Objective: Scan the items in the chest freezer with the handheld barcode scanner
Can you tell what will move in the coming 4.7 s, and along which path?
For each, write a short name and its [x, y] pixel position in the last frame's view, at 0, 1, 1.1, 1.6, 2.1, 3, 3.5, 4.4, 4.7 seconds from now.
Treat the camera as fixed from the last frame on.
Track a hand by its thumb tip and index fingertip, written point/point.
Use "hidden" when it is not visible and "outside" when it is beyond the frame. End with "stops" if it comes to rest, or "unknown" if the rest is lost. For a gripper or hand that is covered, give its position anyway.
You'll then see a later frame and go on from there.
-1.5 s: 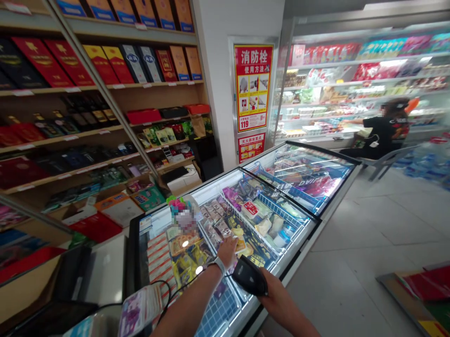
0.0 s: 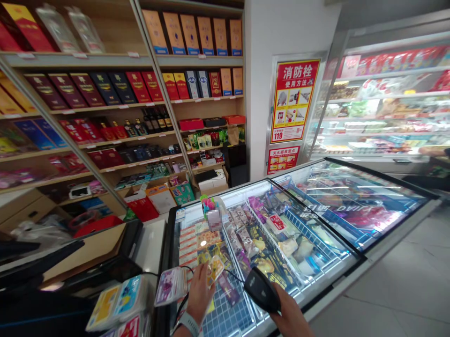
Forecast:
black handheld barcode scanner: [262, 290] [268, 276] [268, 274] [268, 279] [260, 281] [262, 287] [255, 281] stops
small plastic box with yellow label: [215, 269] [227, 268] [227, 269] [224, 268] [212, 265] [216, 270] [217, 266] [214, 260] [215, 262]
left hand: [209, 282]/[210, 263] [218, 274]/[223, 273] [218, 274]/[225, 274] [211, 273]/[221, 270] [200, 269]/[211, 268] [201, 273]/[214, 272] [203, 268]/[214, 267] [201, 263]/[213, 262] [201, 265]/[213, 262]
right hand: [275, 314]/[263, 287] [279, 292]/[269, 278] [281, 292]/[272, 280] [278, 291]/[270, 280] [273, 297]/[262, 282] [277, 303]/[264, 287] [271, 295]/[259, 280] stops

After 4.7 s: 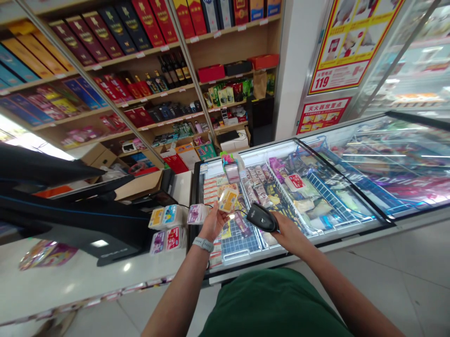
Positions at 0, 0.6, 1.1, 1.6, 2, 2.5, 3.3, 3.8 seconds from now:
small plastic box with yellow label: [228, 200] [227, 201] [207, 212] [154, 239] [154, 241] [155, 240] [159, 234] [156, 240]
left hand: [217, 202]/[227, 202] [216, 203]/[227, 203] [204, 219]/[207, 214] [164, 241]/[153, 240] [162, 244]/[151, 244] [164, 244]/[152, 243] [166, 229]/[154, 224] [194, 211]/[189, 202]

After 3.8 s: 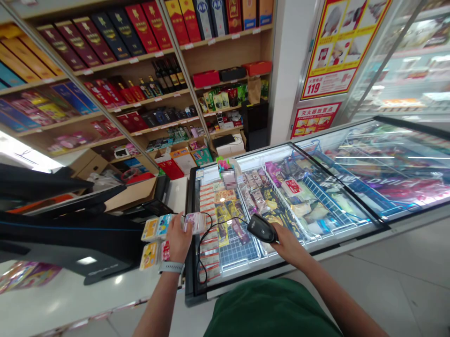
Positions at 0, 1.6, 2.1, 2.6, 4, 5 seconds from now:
black handheld barcode scanner: [262, 228] [288, 232] [295, 238] [287, 236] [271, 228] [268, 233]
small plastic box with red label: [292, 186] [292, 186] hidden hidden [247, 214] [233, 226]
left hand: [190, 222]/[184, 213] [283, 193]/[293, 186] unknown
right hand: [275, 241]/[266, 230] [292, 245]/[289, 231] [296, 249]/[294, 232] [291, 250]/[285, 237] [277, 243]/[273, 229] [272, 246]/[269, 234]

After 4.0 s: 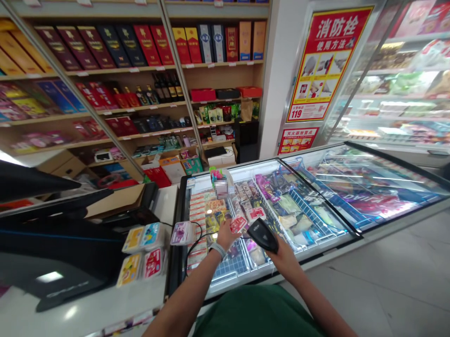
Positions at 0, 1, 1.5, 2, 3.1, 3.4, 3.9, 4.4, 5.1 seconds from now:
small plastic box with red label: [238, 224] [224, 236] [224, 232] [222, 228] [223, 216] stops
left hand: [240, 234]/[234, 221] [225, 247]/[220, 232] [225, 241]/[218, 230] [224, 233]/[220, 229] [215, 218]/[222, 223] [213, 218]/[220, 222] stops
right hand: [269, 249]/[265, 236] [264, 253]/[261, 241] [267, 251]/[263, 240] [267, 249]/[263, 238] [264, 244]/[260, 232] stops

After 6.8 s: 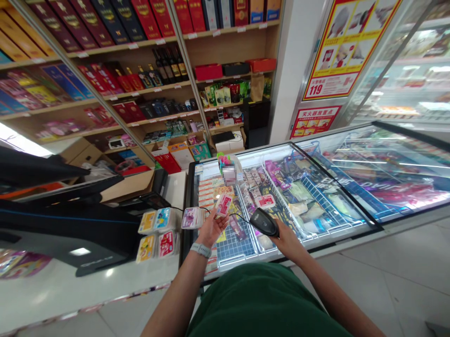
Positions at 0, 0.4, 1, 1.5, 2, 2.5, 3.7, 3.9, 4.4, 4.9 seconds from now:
black handheld barcode scanner: [264, 222] [263, 223] [263, 224] [260, 225] [260, 225] [260, 226] [264, 225] [267, 225] [273, 227] [276, 226]
small plastic box with red label: [224, 205] [215, 212] [178, 228] [162, 243] stops
left hand: [216, 209]/[223, 211] [208, 218]/[215, 220] [180, 239]/[176, 233] [166, 250]/[155, 250] [172, 249]/[157, 254] [171, 248]/[157, 250] [210, 223]/[205, 214] [223, 219]/[219, 209] [245, 213]/[244, 200] [258, 210]/[258, 196]
right hand: [271, 234]/[268, 224] [270, 234]/[266, 224] [269, 235]/[265, 224] [266, 235]/[262, 225] [266, 235]/[263, 225] [266, 236]/[263, 226] [272, 236]/[267, 227] [274, 236]/[271, 228] [279, 239]/[276, 228] [282, 239]/[279, 229]

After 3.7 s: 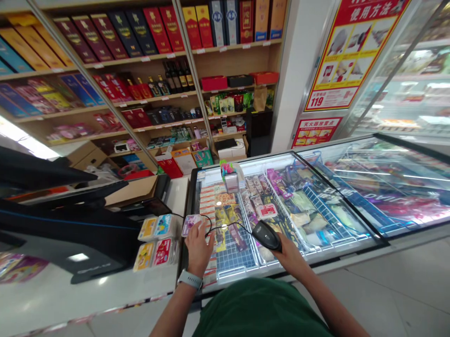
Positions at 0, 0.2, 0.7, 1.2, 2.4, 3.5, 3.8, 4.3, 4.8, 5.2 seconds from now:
black handheld barcode scanner: [266, 236] [269, 237] [275, 238] [278, 238] [283, 240] [284, 243] [283, 245] [280, 244] stops
small plastic box with red label: [267, 211] [267, 211] [267, 211] [267, 211] [269, 211] [270, 199] [268, 199] [266, 199] [262, 199] [256, 201]
left hand: [211, 232]/[207, 223] [224, 229]/[221, 218] [247, 222]/[246, 209] [259, 220]/[260, 205] [260, 218]/[266, 206] [262, 203]/[271, 196] [264, 200]/[273, 193] [262, 202]/[271, 195] [258, 206]/[269, 197] [245, 209]/[253, 199]
right hand: [274, 248]/[270, 238] [277, 249]/[273, 240] [282, 251]/[278, 240] [285, 252]/[281, 241] [289, 255]/[284, 241] [289, 258]/[285, 245] [288, 258]/[284, 245] [287, 259]/[282, 246] stops

